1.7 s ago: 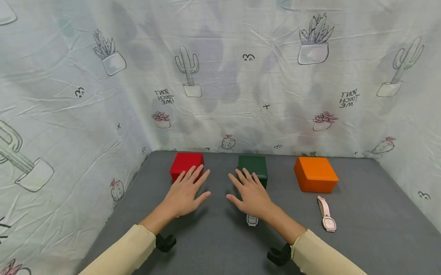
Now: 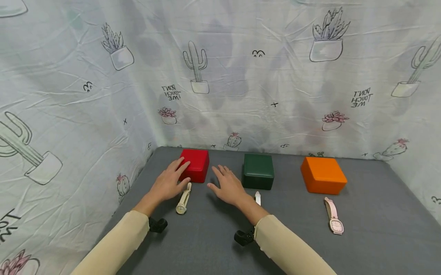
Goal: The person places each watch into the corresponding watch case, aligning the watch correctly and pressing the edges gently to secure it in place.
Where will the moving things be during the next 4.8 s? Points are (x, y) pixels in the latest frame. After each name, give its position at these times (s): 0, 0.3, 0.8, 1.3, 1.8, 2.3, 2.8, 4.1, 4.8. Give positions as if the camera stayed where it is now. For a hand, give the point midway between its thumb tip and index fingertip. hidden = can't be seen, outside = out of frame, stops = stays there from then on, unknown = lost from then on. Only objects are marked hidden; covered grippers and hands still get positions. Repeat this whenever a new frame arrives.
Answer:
left hand: (186, 172) (187, 171) (190, 170) (190, 170) (189, 170) (190, 168) (189, 166) (191, 158) (192, 149)
right hand: (208, 177) (204, 175) (202, 170) stops

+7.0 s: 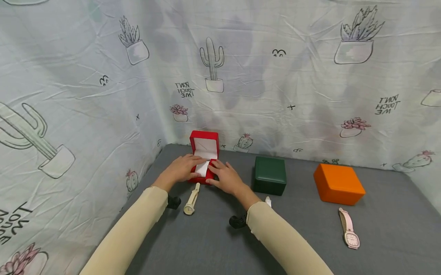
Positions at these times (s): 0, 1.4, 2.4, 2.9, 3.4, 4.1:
cream wristwatch: (191, 203) (191, 203) (191, 203) (190, 203) (191, 200) (201, 188)
white watch cushion: (202, 168) (195, 167) (179, 190) (178, 194) (180, 194) (190, 187)
left hand: (200, 170) (193, 168) (177, 192) (177, 198) (178, 198) (189, 191)
right hand: (205, 174) (202, 178) (188, 200) (188, 202) (188, 200) (197, 189)

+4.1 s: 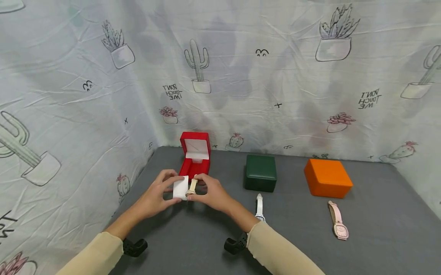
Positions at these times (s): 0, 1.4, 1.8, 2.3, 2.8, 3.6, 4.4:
cream wristwatch: (192, 188) (207, 185) (207, 188) (210, 193) (209, 187) (207, 178) (207, 175)
white watch cushion: (180, 188) (195, 188) (197, 189) (200, 196) (200, 192) (200, 181) (200, 180)
left hand: (179, 192) (194, 193) (196, 194) (201, 196) (201, 191) (200, 181) (199, 180)
right hand: (187, 189) (202, 179) (202, 182) (203, 188) (206, 183) (210, 192) (210, 190)

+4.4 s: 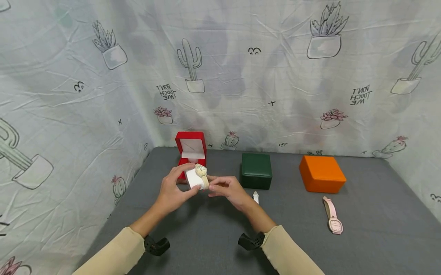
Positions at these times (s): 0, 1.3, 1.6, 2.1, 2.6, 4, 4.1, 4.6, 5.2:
cream wristwatch: (202, 174) (209, 178) (209, 177) (212, 175) (213, 176) (214, 179) (214, 180) (215, 178) (213, 183)
white watch cushion: (196, 179) (204, 183) (204, 181) (207, 180) (209, 181) (213, 181) (213, 182) (214, 180) (212, 186)
left hand: (195, 179) (201, 183) (201, 183) (202, 180) (204, 182) (208, 181) (208, 181) (207, 180) (207, 189)
right hand: (205, 188) (209, 180) (210, 180) (210, 178) (211, 180) (210, 182) (210, 182) (211, 180) (210, 184)

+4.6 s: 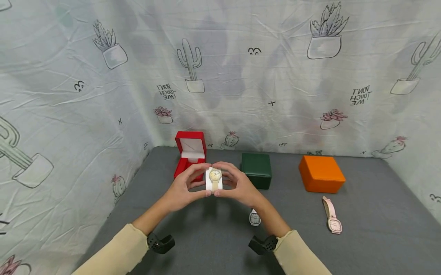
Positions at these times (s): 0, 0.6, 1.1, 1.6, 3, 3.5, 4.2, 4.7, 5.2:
cream wristwatch: (215, 178) (213, 184) (212, 183) (204, 179) (192, 168) stops
white watch cushion: (214, 180) (212, 186) (211, 185) (203, 181) (190, 169) stops
left hand: (207, 180) (207, 189) (206, 191) (201, 185) (190, 171) stops
right hand: (211, 180) (210, 184) (209, 184) (207, 181) (192, 171) (193, 180) (194, 184) stops

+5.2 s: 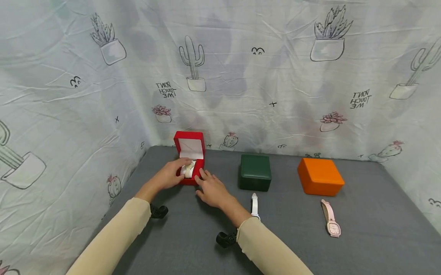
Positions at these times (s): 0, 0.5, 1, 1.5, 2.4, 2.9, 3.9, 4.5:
left hand: (185, 170) (186, 174) (185, 172) (190, 148) (200, 139) (198, 144) (197, 161) (197, 164)

